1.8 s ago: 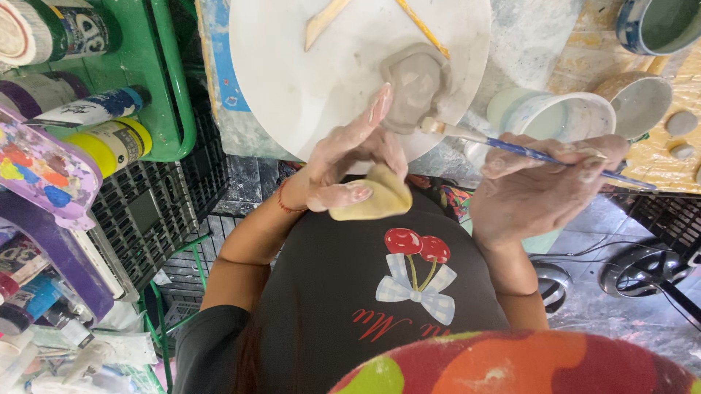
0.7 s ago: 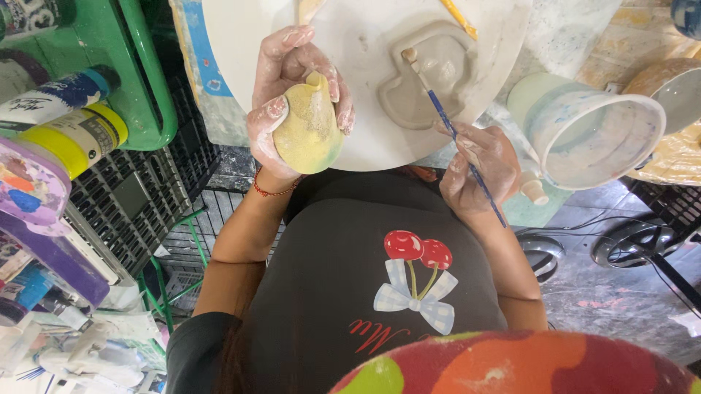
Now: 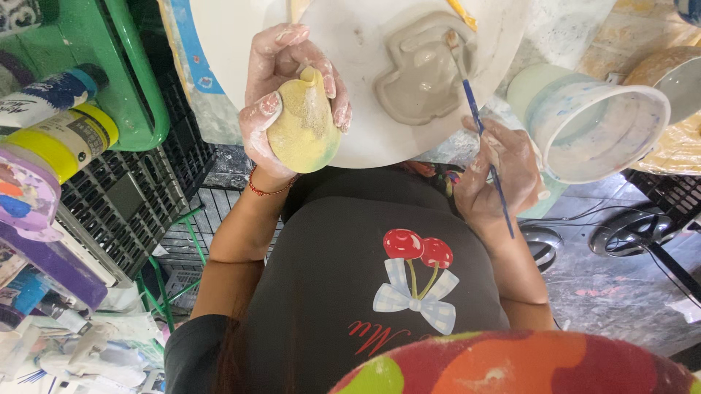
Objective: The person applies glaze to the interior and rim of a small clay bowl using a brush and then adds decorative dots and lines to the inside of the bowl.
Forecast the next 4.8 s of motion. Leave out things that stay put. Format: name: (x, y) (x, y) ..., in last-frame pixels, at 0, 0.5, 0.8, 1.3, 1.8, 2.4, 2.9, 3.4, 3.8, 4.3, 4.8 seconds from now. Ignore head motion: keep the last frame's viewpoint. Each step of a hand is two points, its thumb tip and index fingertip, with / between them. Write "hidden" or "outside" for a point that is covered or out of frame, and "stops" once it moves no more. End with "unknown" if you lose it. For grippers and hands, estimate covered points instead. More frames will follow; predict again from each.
blue-handled paintbrush: (481, 131) (458, 139) (475, 157) (484, 164) (474, 157) (484, 133) (506, 137) (552, 104) (526, 135) (505, 166) (499, 165)
right hand: (483, 147)/(491, 141) (459, 145)/(462, 143) (474, 157)/(472, 153) (484, 160)/(486, 153) (474, 157)/(477, 154) (486, 138)/(504, 132) (502, 137)/(510, 133) (540, 94)/(547, 95) (516, 124)/(533, 129) (484, 150)/(513, 153) (490, 158)/(511, 155)

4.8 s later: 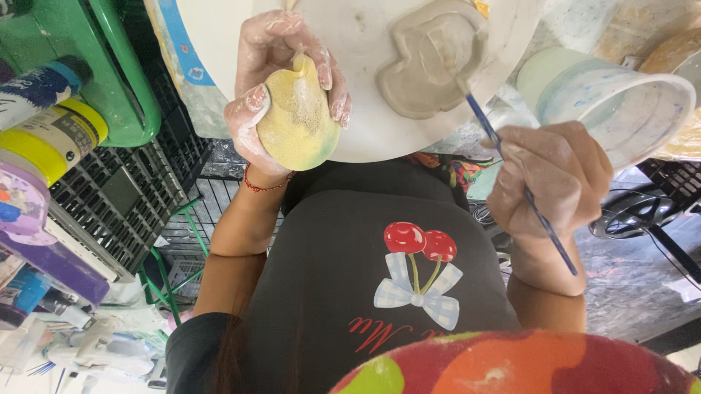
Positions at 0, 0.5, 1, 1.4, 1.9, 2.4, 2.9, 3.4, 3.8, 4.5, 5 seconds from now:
blue-handled paintbrush: (508, 162) (531, 150) (490, 122) (505, 129) (479, 142) (514, 135) (512, 140) (526, 126) (535, 120) (557, 113) (548, 113)
right hand: (498, 154)/(522, 151) (514, 132)/(524, 137) (467, 128)/(482, 118) (481, 123)/(507, 121) (454, 143)/(484, 142) (488, 124)/(514, 126) (484, 132)/(515, 136) (505, 121)/(536, 129) (518, 108)/(551, 111) (525, 88)/(560, 81) (533, 102)/(567, 95)

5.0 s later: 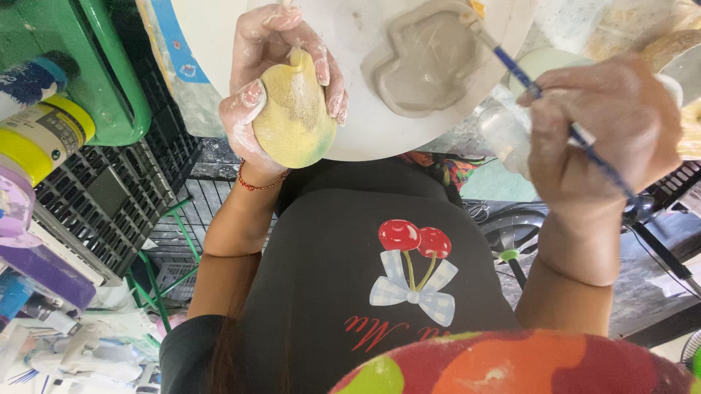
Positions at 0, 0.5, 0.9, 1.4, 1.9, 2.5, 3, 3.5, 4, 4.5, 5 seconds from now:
yellow sponge: (294, 114) (294, 115) (292, 116) (292, 114) (291, 115) (290, 118) (291, 116) (291, 117) (292, 115) (292, 113) (326, 136)
blue-handled paintbrush: (554, 114) (480, 169) (478, 138) (520, 123) (554, 124) (539, 117) (548, 151) (553, 155) (556, 134) (531, 117) (492, 140)
left hand: (256, 88)/(290, 23) (258, 90)/(295, 27) (255, 90)/(292, 26) (254, 90)/(291, 28) (250, 94)/(289, 26) (250, 97)/(289, 26) (251, 94)/(292, 32) (253, 94)/(292, 30) (253, 94)/(292, 28) (257, 90)/(296, 27) (301, 112)/(335, 72)
right hand: (540, 103)/(573, 95) (453, 145)/(480, 146) (461, 125)/(489, 131) (513, 103)/(532, 105) (558, 90)/(564, 109) (534, 84)/(544, 98) (531, 120)/(538, 118) (543, 122)/(563, 129) (547, 100)/(553, 113) (524, 92)/(534, 102) (485, 142)/(501, 139)

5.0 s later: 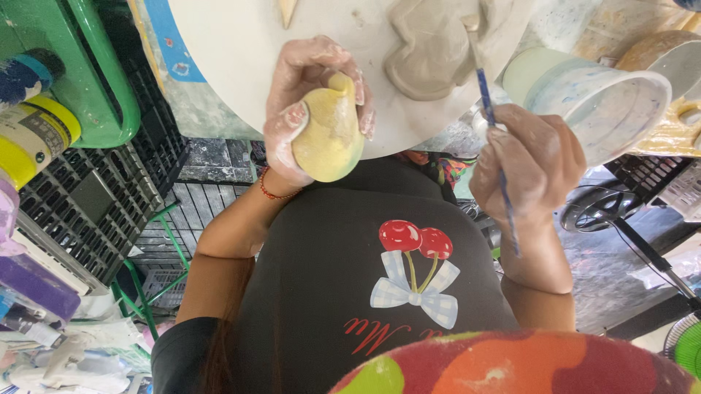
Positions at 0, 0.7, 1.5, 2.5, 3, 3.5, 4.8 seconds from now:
yellow sponge: (328, 131) (333, 132) (362, 127) (365, 124) (364, 125) (363, 124) (360, 121)
blue-handled paintbrush: (494, 136) (501, 131) (494, 116) (487, 112) (491, 115) (492, 122) (511, 108)
round white pottery turntable: (353, 39) (357, 40) (364, 27) (378, 19) stops
left hand: (302, 107)/(336, 67) (307, 112)/(341, 68) (332, 96)/(371, 70) (333, 92)/(375, 69) (332, 93)/(374, 63) (332, 92)/(374, 66) (325, 88)/(369, 63)
right hand: (487, 138)/(502, 134) (489, 123)/(508, 122) (484, 104)/(498, 108) (476, 99)/(496, 106) (482, 99)/(497, 103) (484, 100)/(502, 107) (497, 92)/(506, 94)

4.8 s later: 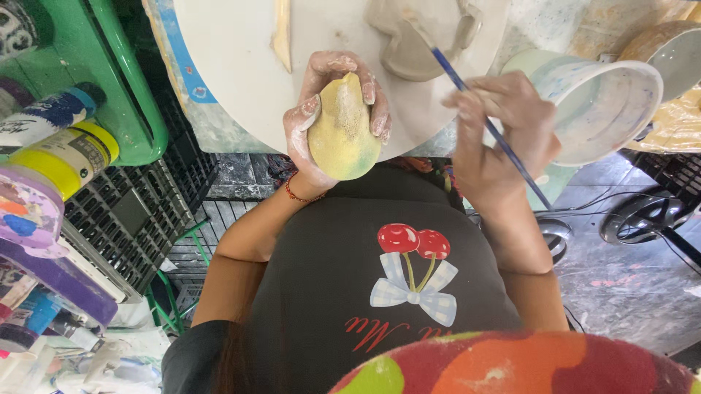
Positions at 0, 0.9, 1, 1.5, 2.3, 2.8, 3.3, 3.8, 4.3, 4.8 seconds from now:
blue-handled paintbrush: (479, 109) (478, 118) (471, 115) (466, 133) (470, 111) (463, 80) (455, 99) (439, 103) (485, 90) (487, 114)
right hand: (465, 96)/(472, 97) (465, 104)/(480, 106) (460, 104)/(470, 105) (451, 114)/(463, 113) (457, 100)/(471, 101) (447, 66)/(469, 77) (448, 88)/(466, 99) (422, 95)/(445, 96) (470, 66)/(486, 80) (467, 79)/(484, 96)

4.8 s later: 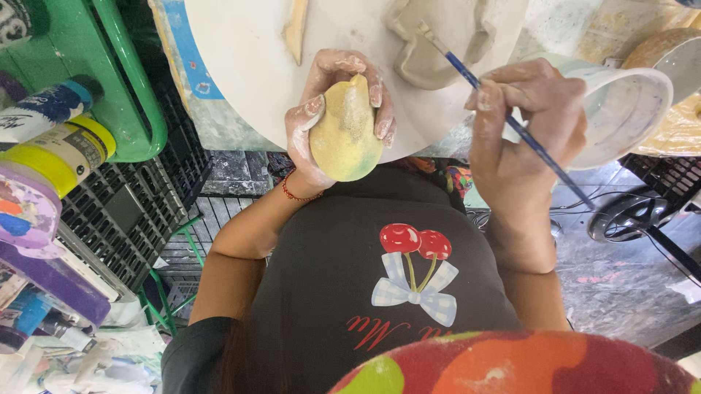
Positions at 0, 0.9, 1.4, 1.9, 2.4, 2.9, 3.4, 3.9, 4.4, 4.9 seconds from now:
blue-handled paintbrush: (507, 116) (530, 58) (522, 83) (472, 118) (445, 130) (466, 162) (460, 139) (468, 119) (494, 129) (510, 117)
right hand: (488, 79)/(504, 96) (476, 32)/(489, 38) (515, 70)/(530, 65) (472, 123)/(473, 120) (438, 140)/(453, 140) (457, 152)/(466, 151) (458, 140)/(466, 146) (475, 124)/(471, 125) (509, 142)/(528, 122) (526, 114)/(517, 111)

